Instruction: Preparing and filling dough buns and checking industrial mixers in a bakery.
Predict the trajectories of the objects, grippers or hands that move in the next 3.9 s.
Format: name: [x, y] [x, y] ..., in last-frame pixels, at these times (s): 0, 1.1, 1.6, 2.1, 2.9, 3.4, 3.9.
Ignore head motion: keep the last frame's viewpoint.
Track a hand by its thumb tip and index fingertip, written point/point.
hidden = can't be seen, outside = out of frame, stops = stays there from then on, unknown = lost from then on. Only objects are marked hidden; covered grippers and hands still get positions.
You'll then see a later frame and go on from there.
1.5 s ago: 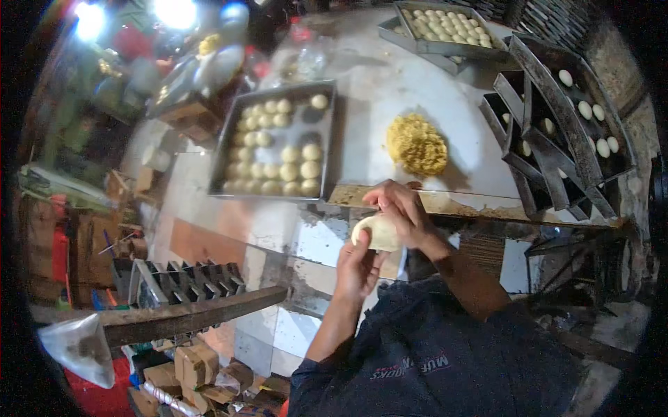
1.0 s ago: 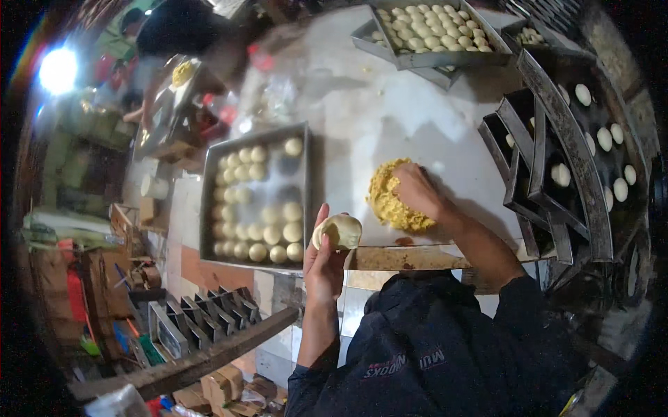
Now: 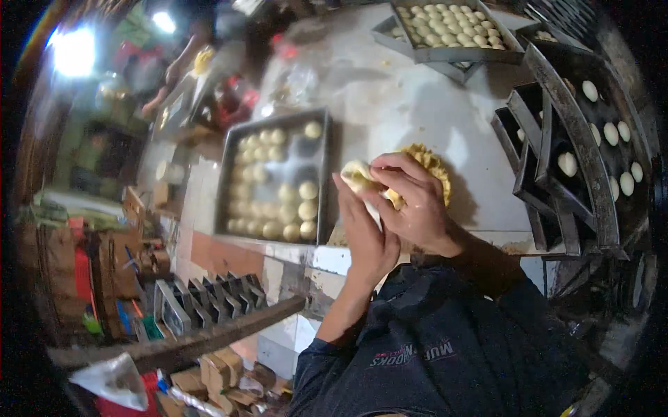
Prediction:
pale dough ball: [358, 176] [423, 367] [601, 225] [613, 82] hidden hidden hidden
left hand: [385, 202]/[343, 174] [426, 360]/[386, 320] [622, 220]/[611, 218] [610, 171]/[603, 121] [387, 347]/[371, 335] [304, 343]/[301, 342] [328, 380]/[336, 382]
right hand: [370, 192]/[374, 173] [428, 351]/[431, 340] [622, 243]/[627, 221] unknown

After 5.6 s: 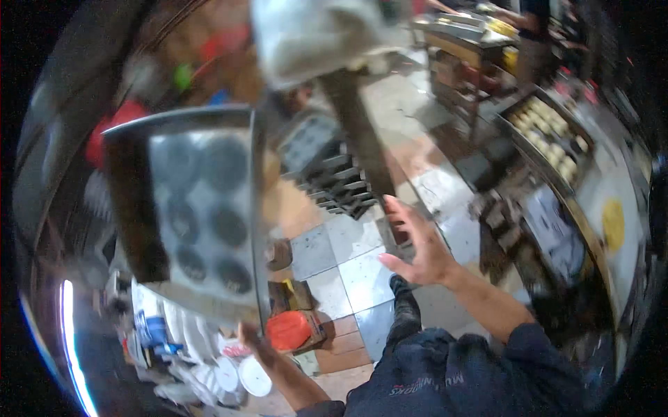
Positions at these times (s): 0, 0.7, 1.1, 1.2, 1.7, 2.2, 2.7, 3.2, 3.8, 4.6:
pale dough ball: [566, 135] [566, 135] [566, 135] [566, 135] [566, 135] [566, 135] [593, 144] [647, 229] [619, 200] [597, 189]
metal baking tray with dark round marks: [193, 208] [627, 205] hidden hidden hidden hidden hidden hidden hidden hidden
left hand: [243, 322]/[245, 323] [447, 213]/[445, 214] [642, 198]/[642, 191] unknown

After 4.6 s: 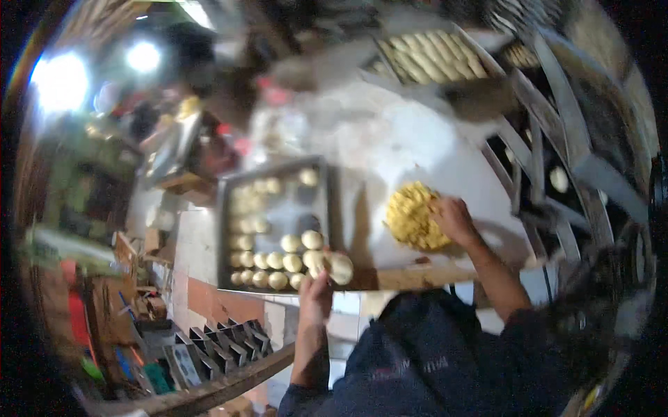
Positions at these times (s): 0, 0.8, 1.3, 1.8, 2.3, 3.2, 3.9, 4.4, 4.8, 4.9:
pale dough ball: [336, 269] [392, 218] [386, 206] [294, 322] [315, 348] [529, 275] hidden hidden [582, 100] [582, 100]
pale dough ball: [308, 177] [308, 177] [308, 177] [308, 177] [308, 177] [308, 177] [308, 177] [308, 177] [344, 171] [369, 173]
left hand: [322, 268]/[325, 253] [387, 213]/[386, 206] [382, 201]/[380, 184] [293, 345]/[284, 299] [325, 358]/[297, 349] [592, 243]/[576, 251] [583, 269]/[584, 235] [309, 212]/[305, 211] [345, 180]/[337, 173] [369, 184]/[359, 173]
right hand: [435, 209]/[434, 200] [440, 201]/[437, 191] [414, 206]/[412, 188] [311, 324]/[305, 321] [316, 374]/[301, 362] [580, 270]/[581, 249] [569, 97]/[560, 81] [595, 215]/[595, 176] [508, 232]/[507, 219] [505, 229]/[502, 216]

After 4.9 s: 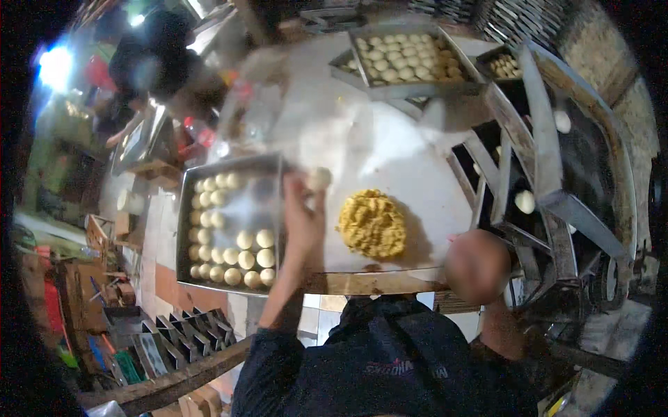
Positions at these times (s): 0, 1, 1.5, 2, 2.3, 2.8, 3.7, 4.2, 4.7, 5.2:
pale dough ball: [317, 179] [314, 320] [328, 268] [349, 207] [357, 200] [283, 346] [451, 372] [553, 225] [574, 141] [586, 143]
left hand: [317, 191]/[307, 179] [315, 317]/[327, 308] [321, 267]/[327, 247] [352, 208]/[354, 200] [359, 203]/[345, 185] [291, 358]/[285, 321] [470, 387]/[444, 329] [579, 281]/[584, 264] [549, 311]/[559, 282] [237, 186]/[231, 191]
right hand: [453, 252]/[452, 238] [323, 297]/[319, 289] [365, 234]/[366, 221] [371, 211]/[365, 194] [377, 201]/[377, 194] [301, 340]/[308, 323] [461, 378]/[478, 377] [591, 303]/[597, 281] [571, 146]/[566, 128] [597, 259]/[605, 224]

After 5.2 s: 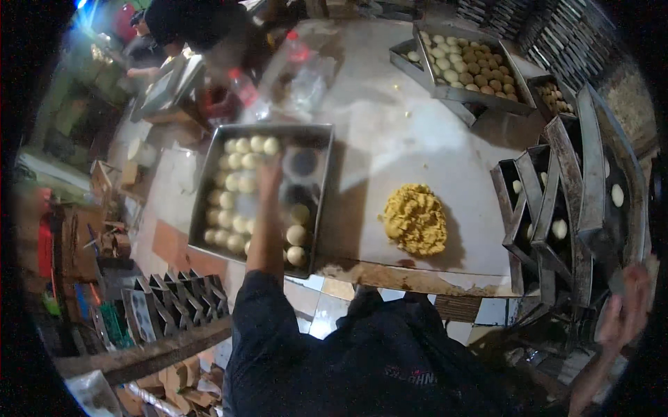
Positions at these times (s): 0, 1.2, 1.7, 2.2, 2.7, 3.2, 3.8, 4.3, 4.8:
pale dough ball: [271, 146] [462, 284] [348, 278] [339, 239] [372, 200] [336, 250] [301, 348] [425, 358] [582, 299]
left hand: [278, 149]/[269, 153] [500, 324]/[501, 285] [346, 309]/[358, 299] [359, 240]/[356, 219] [404, 188]/[400, 173] [363, 295]/[353, 235] [319, 379]/[298, 357] [464, 397]/[435, 349] [584, 291]/[574, 286]
right hand: [611, 292]/[622, 265] [506, 314]/[504, 290] [363, 286]/[354, 283] [402, 220]/[404, 207] [430, 194]/[431, 180] [384, 278]/[387, 270] [313, 382]/[308, 378] [450, 387]/[466, 387] [589, 327]/[600, 310]

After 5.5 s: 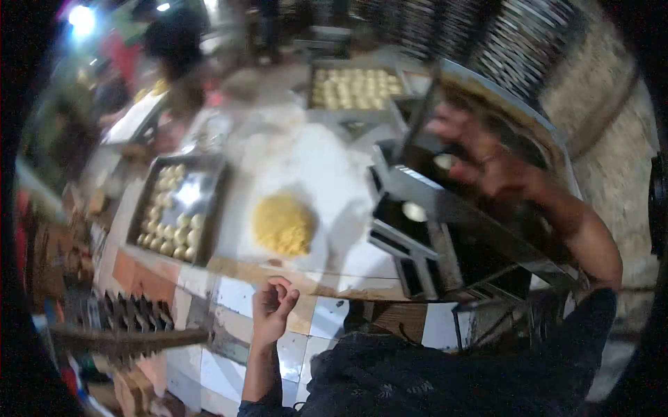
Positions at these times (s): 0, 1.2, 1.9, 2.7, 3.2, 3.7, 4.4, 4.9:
left hand: [304, 288]/[296, 280] outside outside outside unknown
right hand: [462, 170]/[449, 128] [257, 371]/[261, 366] outside outside outside unknown

